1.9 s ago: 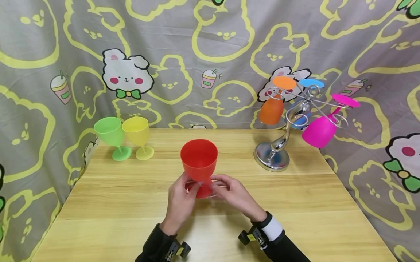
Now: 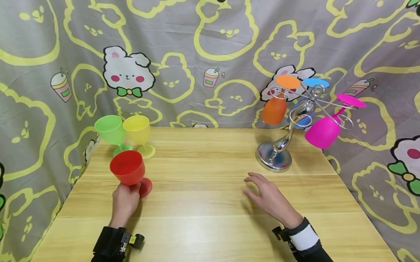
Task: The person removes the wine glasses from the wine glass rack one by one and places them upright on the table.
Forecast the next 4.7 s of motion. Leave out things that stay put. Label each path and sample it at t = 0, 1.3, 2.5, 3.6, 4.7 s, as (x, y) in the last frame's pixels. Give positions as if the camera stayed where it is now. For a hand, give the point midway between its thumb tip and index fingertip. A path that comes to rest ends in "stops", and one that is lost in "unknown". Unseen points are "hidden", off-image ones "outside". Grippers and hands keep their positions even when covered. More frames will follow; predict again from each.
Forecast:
red plastic wine glass: (130, 172) (97, 155) stops
left hand: (140, 185) (112, 167) (112, 173) unknown
right hand: (249, 186) (249, 187) (247, 183) (239, 173) (320, 91)

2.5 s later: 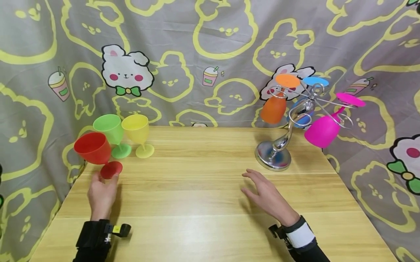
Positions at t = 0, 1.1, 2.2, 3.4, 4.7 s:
orange plastic wine glass: (276, 103) (276, 103) (276, 103) (276, 103) (329, 137)
blue plastic wine glass: (303, 114) (303, 114) (303, 114) (303, 114) (313, 151)
pink plastic wine glass: (327, 127) (327, 127) (327, 127) (327, 127) (275, 136)
right hand: (247, 182) (238, 172) (320, 90) (326, 93) (326, 98)

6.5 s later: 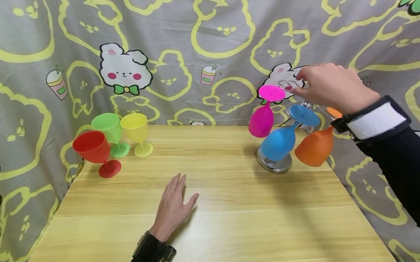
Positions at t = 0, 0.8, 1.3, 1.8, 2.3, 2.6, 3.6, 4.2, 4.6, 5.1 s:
orange plastic wine glass: (318, 143) (318, 143) (318, 145) (313, 146) (312, 133) (320, 135) (304, 162) (248, 172) (244, 153) (214, 164)
right hand: (304, 87) (353, 115) (355, 120) (346, 118) (343, 103) (353, 105) (359, 130) (278, 158) (252, 169) (221, 180)

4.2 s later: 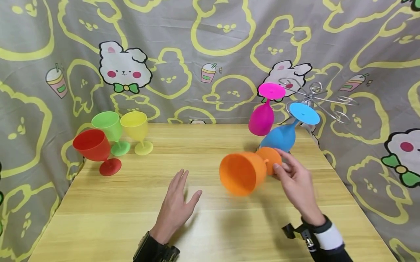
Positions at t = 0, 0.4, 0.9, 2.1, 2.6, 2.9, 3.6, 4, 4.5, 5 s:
orange plastic wine glass: (248, 171) (245, 152) (214, 163) (192, 161) (157, 159) (150, 162) (134, 154) (128, 149) stops
left hand: (197, 181) (200, 176) (209, 174) (199, 174) (166, 172) (156, 174) (144, 166) (139, 162) (138, 161) (136, 167)
right hand: (279, 157) (252, 168) (221, 179) (214, 179) (228, 181) (235, 184) (240, 187) (240, 188) (240, 188) (235, 183)

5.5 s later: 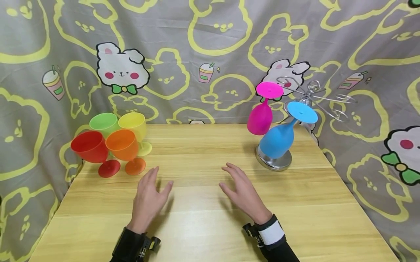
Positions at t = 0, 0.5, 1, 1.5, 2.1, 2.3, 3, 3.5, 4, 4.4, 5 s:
blue plastic wine glass: (281, 136) (281, 136) (281, 136) (281, 136) (279, 138) (278, 139) (274, 127) (295, 128) (290, 142) (266, 170) (243, 163)
left hand: (167, 175) (181, 181) (184, 183) stops
right hand: (226, 176) (237, 175) (266, 162) (316, 122) (305, 116) (305, 115) (301, 98) (326, 97) (337, 110) (306, 134) (251, 167)

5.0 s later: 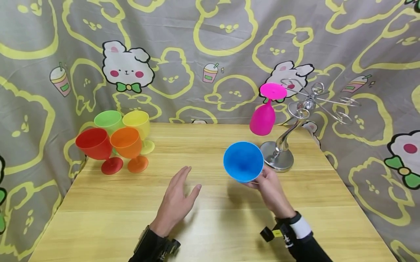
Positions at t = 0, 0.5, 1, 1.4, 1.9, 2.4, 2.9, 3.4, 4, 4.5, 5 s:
blue plastic wine glass: (245, 164) (219, 167) (213, 168) (207, 167) (194, 165) (172, 161) (172, 160) (168, 147) (165, 136) (164, 132) (162, 131)
left hand: (199, 176) (215, 179) (211, 179) (208, 177) (195, 176) (178, 173) (179, 171) (175, 159) (173, 148) (171, 143) (170, 142)
right hand: (254, 167) (223, 179) (213, 182) (214, 179) (229, 176) (248, 178) (255, 178) (251, 178) stops

